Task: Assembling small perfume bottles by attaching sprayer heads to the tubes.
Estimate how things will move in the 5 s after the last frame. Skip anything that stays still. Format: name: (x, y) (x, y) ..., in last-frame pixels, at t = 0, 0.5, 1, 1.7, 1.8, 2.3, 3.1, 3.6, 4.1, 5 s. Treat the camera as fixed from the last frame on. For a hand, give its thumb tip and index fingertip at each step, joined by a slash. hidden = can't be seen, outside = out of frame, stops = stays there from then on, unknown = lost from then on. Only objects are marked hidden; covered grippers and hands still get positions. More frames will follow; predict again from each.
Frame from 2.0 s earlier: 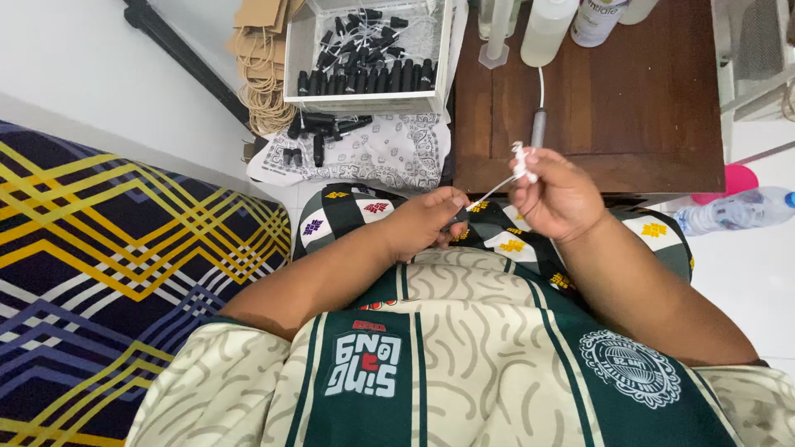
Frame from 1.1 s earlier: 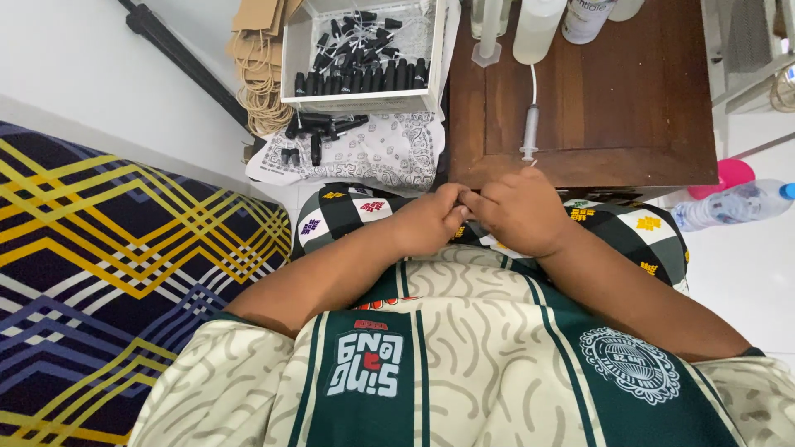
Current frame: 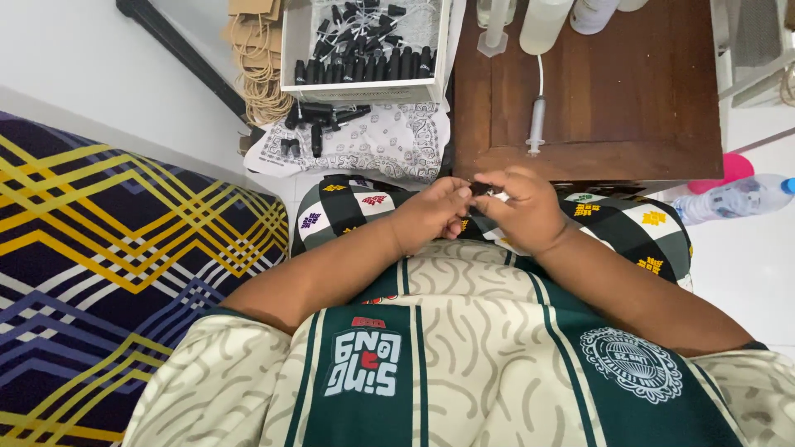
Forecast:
black sprayer head with dip tube: (479, 189) (479, 192) (473, 199) (468, 194) (470, 195) (472, 199) (472, 195) (441, 181) (373, 55) hidden
crumpled white tissue: (501, 196) (494, 199) (490, 210) (501, 208) (502, 209) (498, 210) (499, 208) (508, 188) (496, 189) (493, 194)
left hand: (465, 191)/(469, 189) (475, 194)/(478, 192) (475, 208)/(472, 198) (472, 211)/(463, 195) (472, 214)/(464, 195) (474, 212)/(469, 186) (471, 211)/(468, 183) (444, 195)/(439, 172) (385, 70)/(373, 47) (478, 197)/(483, 186)
right hand: (475, 198)/(478, 173) (468, 199)/(476, 181) (464, 205)/(478, 195) (473, 218)/(479, 187) (473, 219)/(479, 186) (473, 218)/(477, 200) (473, 212)/(480, 195) (509, 185)/(504, 173) (489, 196)/(486, 191) (495, 195)/(492, 187)

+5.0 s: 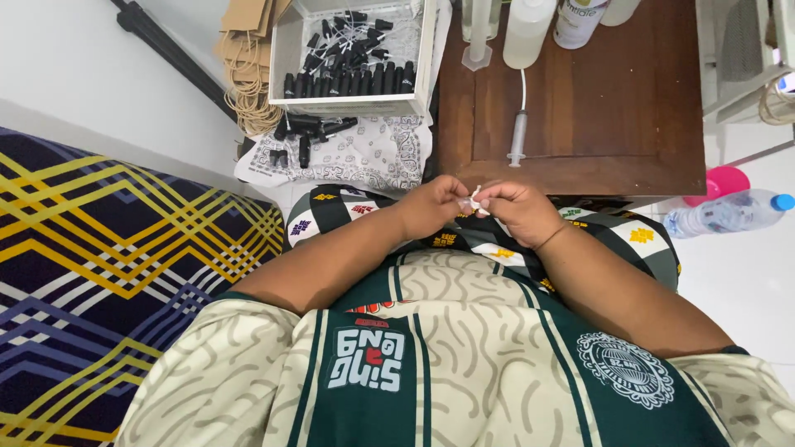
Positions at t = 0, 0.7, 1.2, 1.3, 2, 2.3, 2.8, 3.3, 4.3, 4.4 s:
right hand: (477, 203)/(474, 195) (470, 207)/(469, 185) (474, 196)/(477, 178) (474, 196)/(476, 183) (476, 207)/(476, 191) stops

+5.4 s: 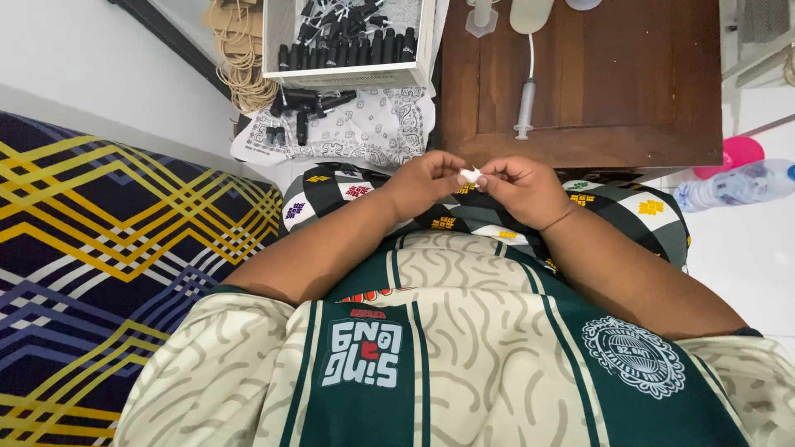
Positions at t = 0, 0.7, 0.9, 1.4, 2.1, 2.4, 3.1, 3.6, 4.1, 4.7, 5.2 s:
crumpled white tissue: (472, 175) (475, 173) (475, 173) (474, 176) (479, 182) (474, 173) (479, 161) (483, 175) (522, 179) (526, 157) (460, 180)
small black perfume bottle: (339, 97) (339, 97) (339, 97) (339, 97) (339, 97) (339, 97) (339, 97) (350, 111) (356, 118) (353, 95) (461, 148)
left hand: (467, 178)/(465, 165) (472, 191)/(472, 149) (463, 169)/(466, 170) (467, 172)/(467, 170) (469, 187)/(471, 180) (458, 180)/(459, 163) (318, 71)/(320, 78) (342, 133)/(346, 122) (352, 132)/(346, 121) (361, 107)/(358, 103) (451, 160)/(464, 147)
right hand: (479, 178)/(478, 171) (483, 174)/(486, 168) (484, 173)/(487, 164) (480, 177)/(483, 168) (480, 181)/(481, 178) (485, 173)/(488, 170) (484, 158)/(485, 149) (483, 187)/(478, 172) (524, 180)/(521, 174) (532, 159)/(533, 145) (465, 185)/(462, 178)

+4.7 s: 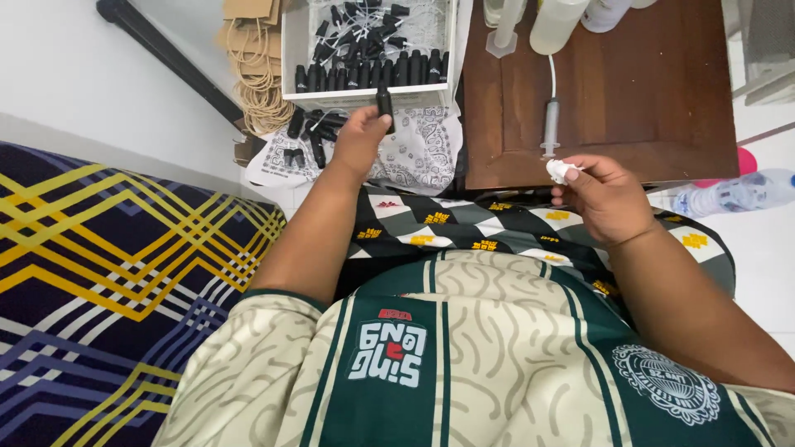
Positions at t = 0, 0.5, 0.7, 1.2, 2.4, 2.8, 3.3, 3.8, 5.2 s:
crumpled white tissue: (560, 170) (521, 199) (533, 188) (530, 190) (517, 190) (498, 206) (499, 171) (522, 159) (500, 168)
small black perfume bottle: (385, 108) (515, 166) (525, 188) (521, 189) (511, 187) (502, 180) (490, 185) (408, 99) (320, 68)
left hand: (390, 119)/(383, 114) (501, 177)/(510, 163) (511, 197)/(517, 182) (507, 196)/(511, 189) (503, 196)/(507, 177) (486, 191)/(500, 176) (482, 188)/(494, 179) (416, 116)/(405, 105) (345, 88)/(339, 87)
right hand: (568, 172)/(566, 159) (526, 204)/(524, 197) (542, 186)/(542, 176) (538, 198)/(537, 192) (526, 204)/(527, 198) (509, 213)/(508, 213) (509, 175)/(509, 175) (530, 156)/(529, 153) (511, 172)/(507, 170)

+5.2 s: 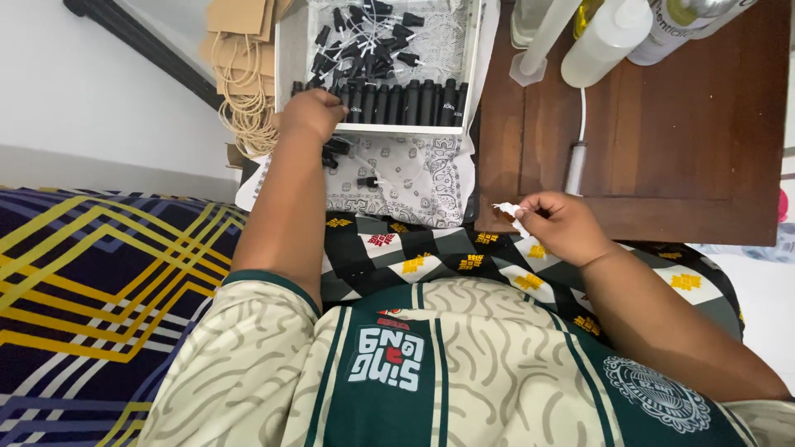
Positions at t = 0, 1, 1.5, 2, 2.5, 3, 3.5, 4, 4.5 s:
crumpled white tissue: (512, 214) (522, 220) (490, 240) (491, 254) (498, 247) (512, 218) (516, 225) (508, 261) (515, 250)
black sprayer head with dip tube: (368, 181) (397, 191) (491, 263) (511, 273) (516, 261) (492, 272) (452, 244) (489, 248) (495, 249)
left hand: (344, 106)/(337, 101) (402, 191)/(406, 185) (487, 248)/(492, 250) (498, 267)/(495, 232) (502, 268)/(501, 217) (496, 270)/(494, 237) (451, 216)/(458, 210) (478, 238)/(473, 204) (483, 249)/(486, 217)
right hand: (524, 220)/(519, 216) (532, 223)/(534, 220) (497, 247)/(495, 234) (500, 260)/(492, 248) (507, 250)/(503, 242) (523, 224)/(519, 215) (525, 229)/(509, 220) (483, 267)/(494, 250) (495, 250)/(508, 252)

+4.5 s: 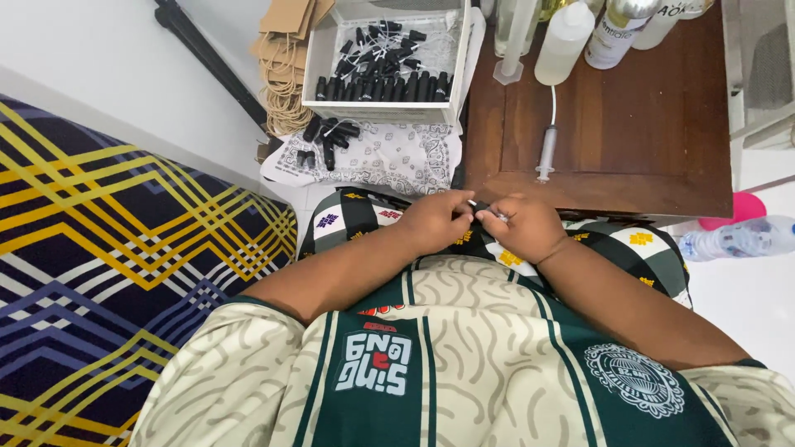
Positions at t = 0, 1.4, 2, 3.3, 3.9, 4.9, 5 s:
crumpled white tissue: (498, 215) (524, 202) stops
black sprayer head with dip tube: (478, 206) (385, 158) (384, 159) (364, 173) stops
left hand: (471, 217)/(475, 193) (396, 158)/(389, 158) (380, 157)/(390, 153) (356, 164)/(367, 169) (362, 167)/(367, 178) (361, 167)/(365, 176) (361, 164)/(363, 173)
right hand: (480, 214)/(493, 219) (524, 171)/(520, 186) (526, 173)/(524, 190) (523, 179)/(522, 197) stops

